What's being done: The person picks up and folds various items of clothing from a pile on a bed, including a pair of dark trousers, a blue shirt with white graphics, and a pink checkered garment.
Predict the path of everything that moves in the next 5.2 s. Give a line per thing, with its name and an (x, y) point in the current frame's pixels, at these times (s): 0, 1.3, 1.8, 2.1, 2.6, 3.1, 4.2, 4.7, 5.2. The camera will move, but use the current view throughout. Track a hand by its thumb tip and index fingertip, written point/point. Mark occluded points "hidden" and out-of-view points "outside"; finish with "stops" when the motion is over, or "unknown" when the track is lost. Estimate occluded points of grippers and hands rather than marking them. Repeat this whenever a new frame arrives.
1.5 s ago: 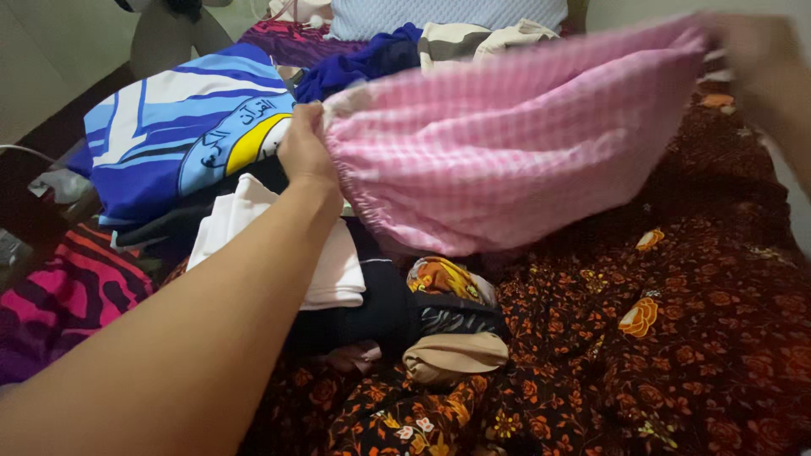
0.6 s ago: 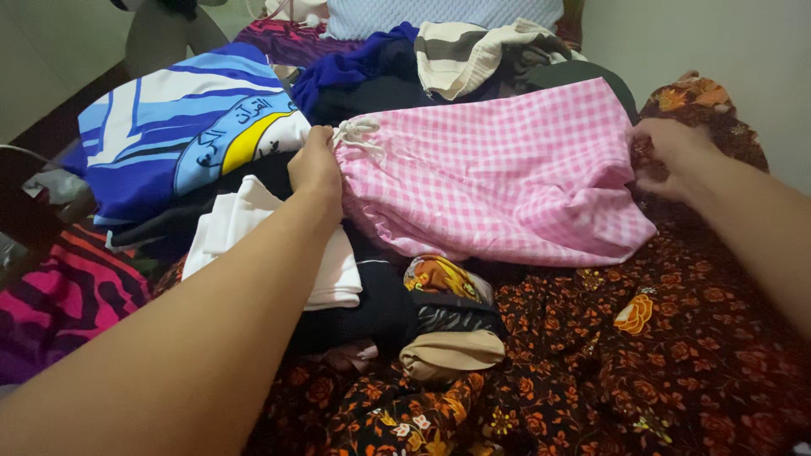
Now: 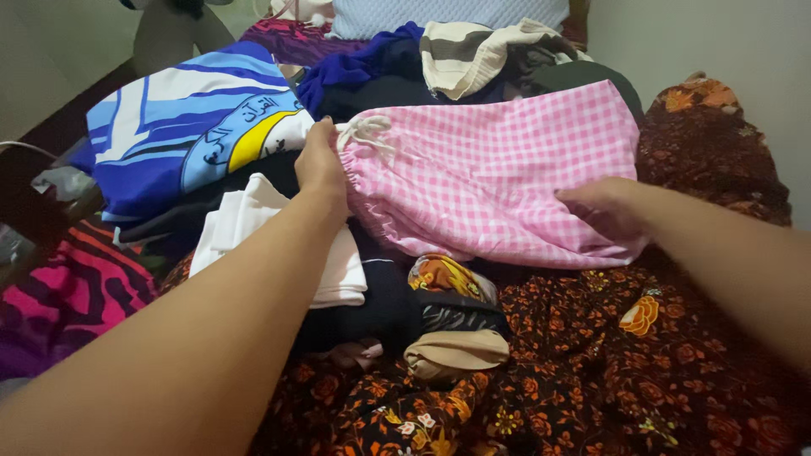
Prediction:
pink checkered pants: (492, 177) (520, 175) (568, 165) (571, 163) (540, 134) (519, 124) (526, 136) (531, 179) (537, 182)
left hand: (325, 120)/(342, 129) (403, 157)/(404, 157) (411, 93)/(414, 81) (408, 79)/(414, 93) (407, 143)/(415, 146) (396, 166)/(393, 167) (370, 148)/(394, 155) (444, 140)/(466, 138) (428, 160)/(445, 152)
right hand: (560, 202)/(564, 217) (646, 135)/(679, 91) (417, 212)/(414, 152) (436, 183)/(434, 138) (448, 239)/(438, 232) (454, 234)/(447, 214) (450, 234)/(421, 197) (451, 119)/(420, 60) (435, 143)/(376, 77)

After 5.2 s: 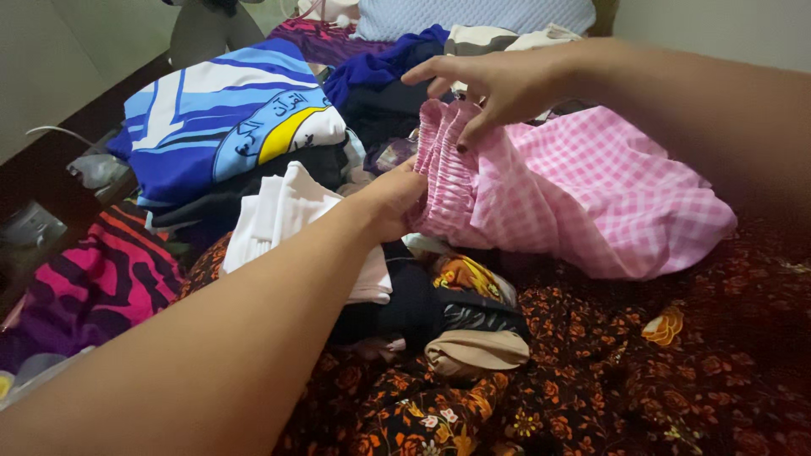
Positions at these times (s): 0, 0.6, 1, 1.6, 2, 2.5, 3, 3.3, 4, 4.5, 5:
pink checkered pants: (564, 190) (563, 187) (553, 184) (527, 156) (499, 139) (492, 138) (536, 92) (537, 120) (530, 154) (528, 128) (518, 133)
left hand: (453, 164)/(470, 157) (421, 126)/(411, 113) (426, 153)/(414, 133) (378, 125)/(379, 135) (359, 132)/(387, 132) (355, 140)/(384, 140) (351, 132)/(363, 148) (352, 134)/(364, 150) (357, 138)/(371, 148) (357, 135)/(375, 143) (359, 138)/(390, 139)
right hand: (463, 148)/(407, 81) (457, 132)/(448, 115) (451, 121)/(445, 90) (556, 135)/(566, 107) (668, 9)/(659, 12) (577, 145)/(570, 154) outside (609, 29)/(649, 12) (624, 108)/(666, 95) (625, 40)/(631, 50) (545, 138)/(551, 147)

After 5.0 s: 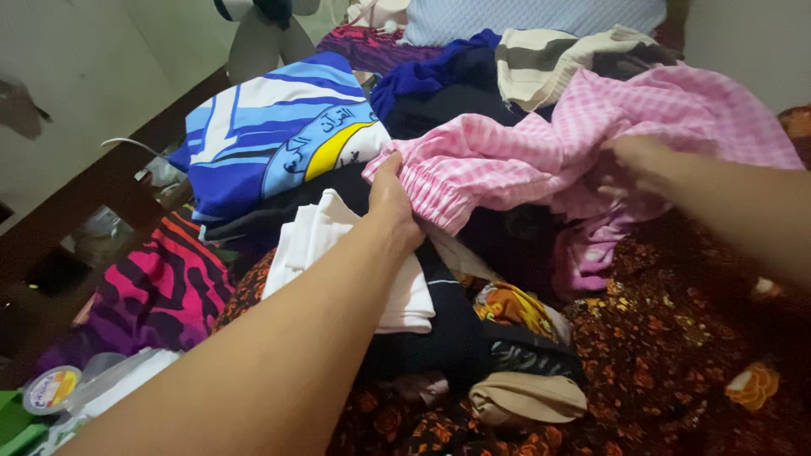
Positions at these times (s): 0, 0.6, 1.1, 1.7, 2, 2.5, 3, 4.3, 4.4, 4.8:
pink checkered pants: (570, 146) (565, 150) (614, 139) (597, 236) (588, 252) (586, 194) (702, 153) (530, 220) (518, 217) (520, 215)
left hand: (399, 151)/(431, 151) (405, 146)/(428, 146) (430, 152)/(429, 168) (427, 163)/(409, 162) (425, 146)/(427, 154) outside/(447, 25) (517, 140)/(540, 142) (384, 136)/(378, 133) (354, 120)/(350, 114) (371, 128)/(353, 126)
right hand: (601, 150)/(607, 159) (603, 148)/(610, 164) (652, 121)/(671, 117) (653, 232)/(677, 191) (599, 220)/(588, 141) (620, 68)/(566, 100) (675, 90)/(625, 109) (508, 297)/(482, 289) (510, 302)/(490, 298) (589, 287)/(588, 309)

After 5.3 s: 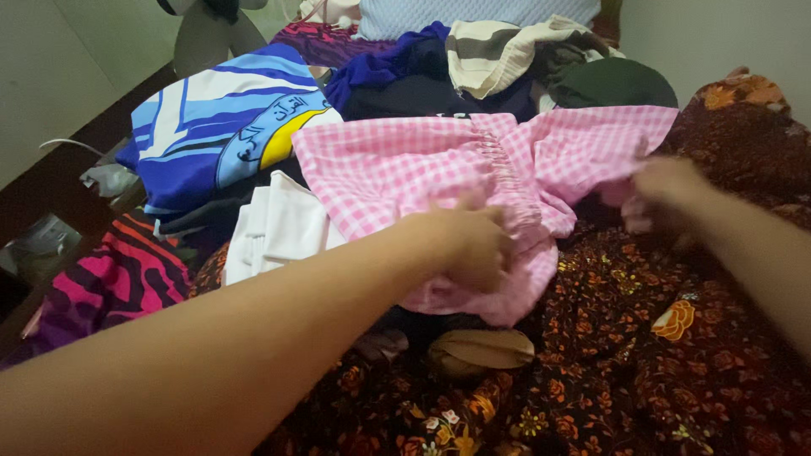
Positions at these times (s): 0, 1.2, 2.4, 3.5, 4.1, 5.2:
pink checkered pants: (469, 177) (452, 184) (490, 174) (448, 163) (448, 174) (470, 189)
left hand: (504, 288)/(523, 262) (380, 209)/(369, 189) (440, 103)/(412, 63) (487, 264)/(509, 227) (486, 231)/(497, 204) (461, 198)/(464, 180)
right hand: (624, 190)/(621, 194) (553, 205)/(557, 165) (512, 77)/(502, 95) (566, 211)/(559, 182) (565, 152)/(562, 156) (590, 207)/(593, 200)

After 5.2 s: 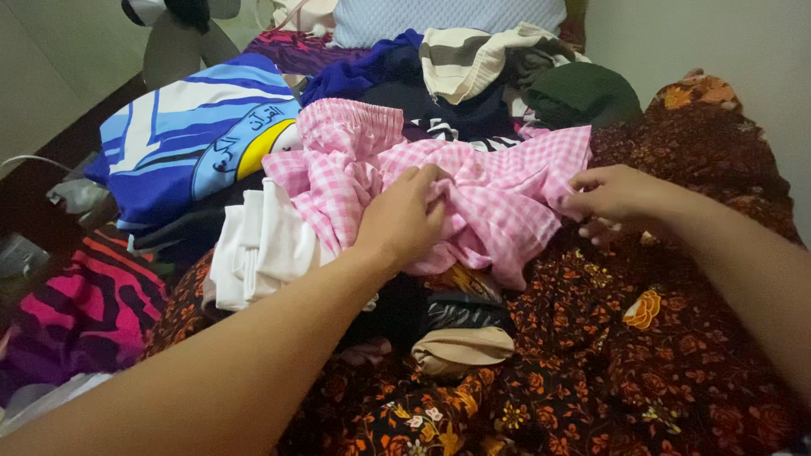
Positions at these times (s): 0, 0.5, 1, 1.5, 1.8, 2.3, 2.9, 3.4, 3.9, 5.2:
pink checkered pants: (450, 190) (458, 198) (456, 184) (461, 207) (462, 202) (464, 201) (493, 205) (501, 189) (501, 187) (498, 205)
left hand: (441, 200)/(443, 182) (451, 216)/(450, 192) (455, 232)/(456, 202) (450, 234)/(448, 209) (449, 230)/(445, 210) (457, 237)/(467, 216) (489, 205)/(496, 176) (493, 245)/(485, 223) (480, 189)/(501, 167) (461, 210)/(460, 198)
right hand: (564, 206)/(568, 198) (604, 191)/(593, 205) (605, 119)/(577, 112) (569, 242)/(565, 254) (557, 258)/(558, 270) (573, 203)/(555, 213) (658, 123)/(642, 128) (724, 41)/(715, 39) (734, 48)/(727, 40) (727, 186)/(728, 163)

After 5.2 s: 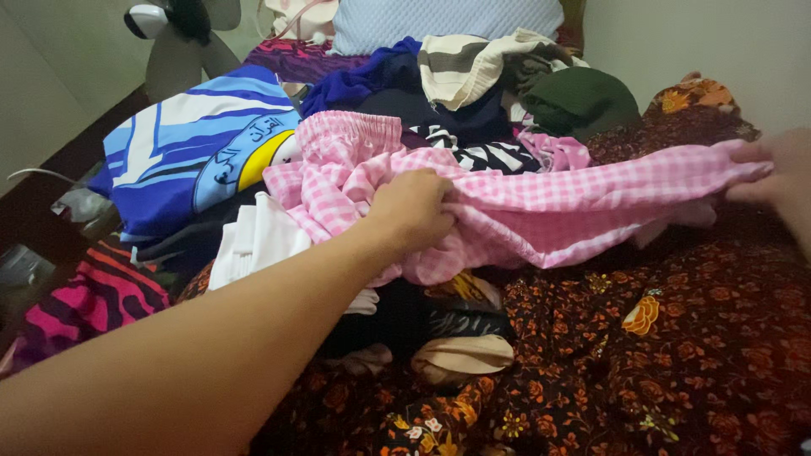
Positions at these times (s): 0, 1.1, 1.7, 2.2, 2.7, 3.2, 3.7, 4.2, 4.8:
pink checkered pants: (494, 209) (490, 149) (488, 205) (490, 204) (491, 198) (499, 190) (498, 201) (463, 195) (424, 183)
left hand: (455, 215)/(455, 203) (413, 162)/(418, 152) (409, 258)/(415, 237) (415, 259)/(426, 220) (426, 252)/(437, 216) (437, 257)/(454, 207) (443, 251)/(455, 207) (445, 251)/(448, 222) (438, 250)/(456, 218)
right hand: (723, 185)/(724, 162) (692, 185)/(690, 178) (673, 182)/(689, 188) (631, 173)/(653, 179) (629, 165)/(635, 183) (670, 148)/(658, 154) (654, 187)/(673, 178) (540, 71)/(550, 82) (449, 134)/(446, 138)

